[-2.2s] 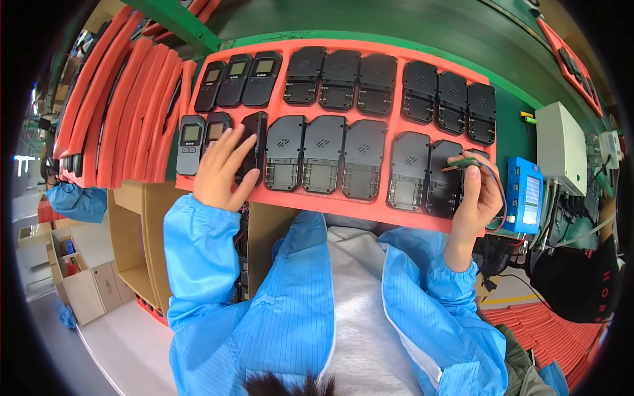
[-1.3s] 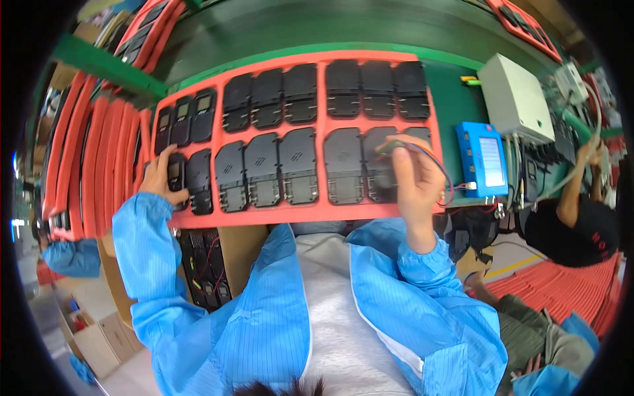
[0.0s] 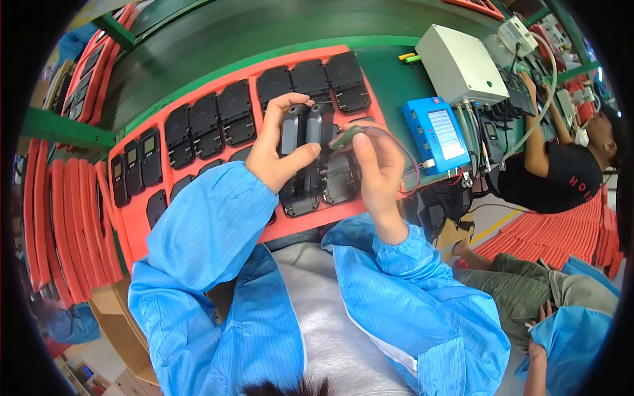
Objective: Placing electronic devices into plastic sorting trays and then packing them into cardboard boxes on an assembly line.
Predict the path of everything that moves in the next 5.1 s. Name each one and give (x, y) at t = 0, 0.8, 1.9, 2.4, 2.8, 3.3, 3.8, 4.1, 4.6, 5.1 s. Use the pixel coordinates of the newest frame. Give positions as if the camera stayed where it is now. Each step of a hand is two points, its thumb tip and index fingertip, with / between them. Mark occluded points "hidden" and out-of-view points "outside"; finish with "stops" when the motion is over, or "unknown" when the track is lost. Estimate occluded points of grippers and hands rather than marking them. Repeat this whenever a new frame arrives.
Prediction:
green test probe with wires: (346, 138) (338, 141) (319, 146) stops
black handheld device: (293, 134) (278, 141) (277, 138) stops
left hand: (310, 151)/(300, 101) (315, 197)/(318, 179) (321, 189)/(313, 178) (321, 189)/(316, 176) (321, 189)/(316, 175) (320, 190)/(314, 177) (321, 190)/(317, 176) stops
right hand: (356, 139)/(346, 126) (352, 141)/(341, 129) (332, 147)/(324, 137) (330, 148)/(324, 139) unknown

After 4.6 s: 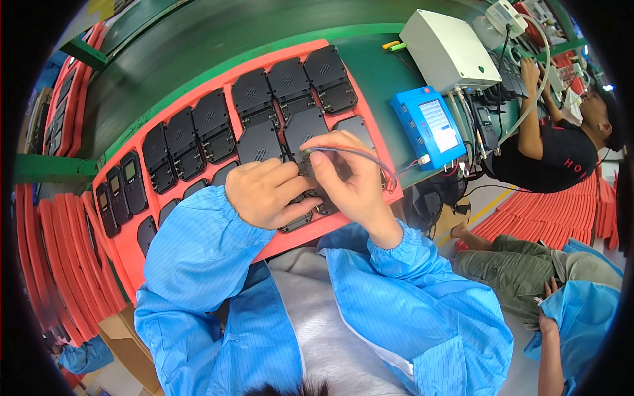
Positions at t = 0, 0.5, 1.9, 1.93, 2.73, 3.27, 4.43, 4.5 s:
green test probe with wires: (306, 155) (306, 156) (298, 149) (299, 149) (289, 159) (287, 159) stops
black handheld device: (260, 148) (259, 148) (288, 141) stops
black handheld device: (306, 135) (306, 135) (332, 119) stops
right hand: (317, 156)/(310, 147) (316, 157)/(310, 147) (312, 150)/(302, 139) (313, 150)/(302, 139) (304, 160)/(294, 149) (300, 161)/(291, 150) stops

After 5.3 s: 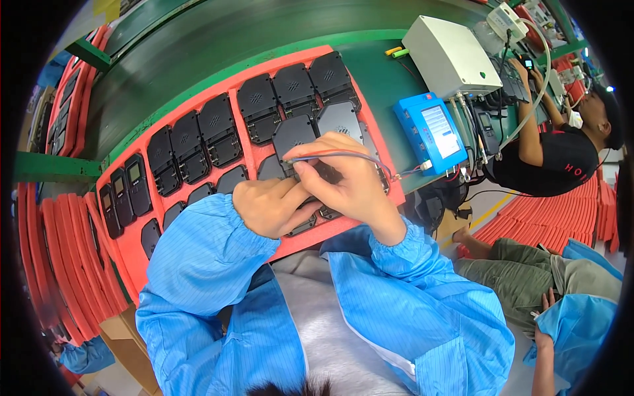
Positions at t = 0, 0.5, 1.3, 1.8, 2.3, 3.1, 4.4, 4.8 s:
green test probe with wires: (290, 163) (292, 163) (369, 121) (332, 133) (304, 151) (348, 150) (332, 155) (308, 144)
black handheld device: (295, 142) (295, 141) (122, 266) (138, 263) (143, 260) stops
black handheld device: (340, 125) (341, 124) (335, 158) (308, 179) (251, 204) (130, 263) (125, 259) (129, 265)
left hand: (312, 204)/(309, 187) (314, 204)/(310, 187) (147, 283)/(135, 280) (154, 286)/(134, 266) (276, 219)/(241, 175) (138, 281)/(121, 265) (157, 256)/(134, 234) (163, 284)/(139, 280)
right hand: (304, 168)/(295, 155) (305, 167)/(296, 155) (384, 119)/(372, 106) (348, 127)/(329, 119) (322, 148)/(297, 138) (365, 147)/(349, 137) (349, 151)/(330, 143) (333, 134)/(311, 137)

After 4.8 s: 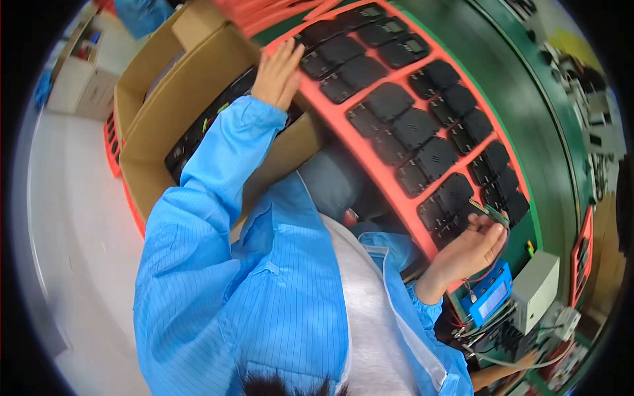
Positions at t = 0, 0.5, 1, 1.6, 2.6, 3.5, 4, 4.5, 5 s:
green test probe with wires: (492, 214) (502, 205) (507, 200) (506, 205) (470, 224) (489, 222) (495, 222) stops
stack of black devices: hidden (214, 197) (239, 180) (214, 153) (492, 66) (531, 143) stops
stack of black devices: hidden (179, 153) (179, 153) (179, 153) hidden hidden (187, 158) (189, 170) (186, 156)
left hand: (298, 79)/(299, 51) (219, 202)/(208, 183) (245, 194)/(240, 172) (220, 171)/(213, 148) (485, 77)/(503, 46) (192, 138)/(195, 136) (182, 163)/(180, 151) (188, 182)/(181, 164) (182, 166)/(179, 145)
right hand: (504, 230)/(496, 215) (512, 216)/(497, 210) (518, 217)/(508, 207) (517, 222)/(499, 214) (478, 236)/(480, 228) (499, 238)/(484, 227) (506, 235)/(489, 229) (505, 232)/(491, 226) (504, 228)/(491, 221)

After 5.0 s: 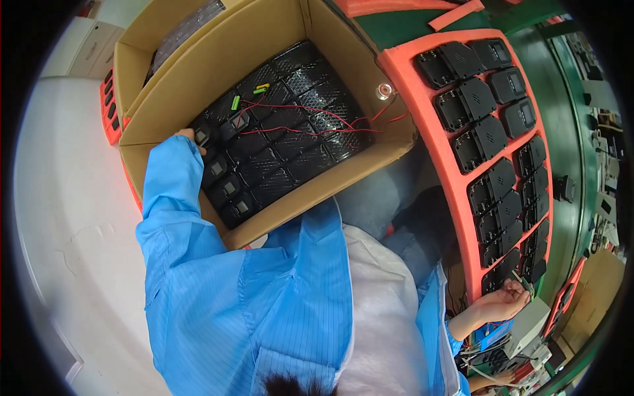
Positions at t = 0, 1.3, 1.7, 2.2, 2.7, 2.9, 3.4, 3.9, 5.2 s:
green test probe with wires: (525, 285) (512, 290) (507, 287) (506, 294) (523, 286) (524, 283) (527, 281) (524, 281) (503, 296)
stack of black devices: (202, 135) (434, 57) (567, 142) (570, 227) stops
stack of black devices: hidden hidden hidden hidden (229, 185) (231, 187) (228, 182) (219, 166) (577, 160)
left hand: (198, 149)/(194, 122) (388, 76)/outside (559, 152)/(573, 123) (571, 190)/(591, 176) (224, 195)/(221, 182) (238, 209)/(233, 188) (234, 202)/(228, 175) (222, 185)/(217, 156) (564, 162)/(579, 140)
right hand: (528, 295)/(521, 286) (515, 300)/(518, 291) (506, 291)/(510, 283) (508, 301)/(510, 292) (525, 297)/(521, 287) (528, 295)/(520, 287) (530, 293)/(523, 286) (527, 292)/(521, 284) (503, 295)/(508, 289)

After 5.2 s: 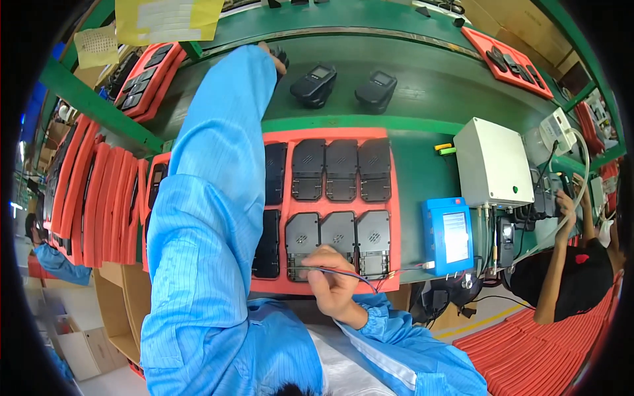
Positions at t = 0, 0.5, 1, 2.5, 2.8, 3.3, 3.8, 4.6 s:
green test probe with wires: (315, 268) (317, 261) (331, 228) (350, 209) (354, 201) (358, 210) (354, 207) (364, 206)
stack of black devices: (278, 61) (247, 122) stops
black plastic compartment tray: hidden hidden (230, 305) (120, 338) (128, 348) (129, 338) (129, 327) (128, 308)
left hand: (282, 79)/(270, 48) (193, 145)/(181, 121) (226, 357)/(226, 363) (107, 377)/(101, 379) (105, 388)/(99, 390) (121, 322)/(107, 319) (146, 294)/(144, 285) (132, 330)/(129, 330)
right hand: (310, 271)/(307, 261) (328, 265)/(324, 254) (351, 233)/(339, 235) (363, 212)/(361, 212) (366, 203)/(363, 202) (364, 209)/(361, 208) (365, 208)/(364, 210) (372, 208)/(368, 208)

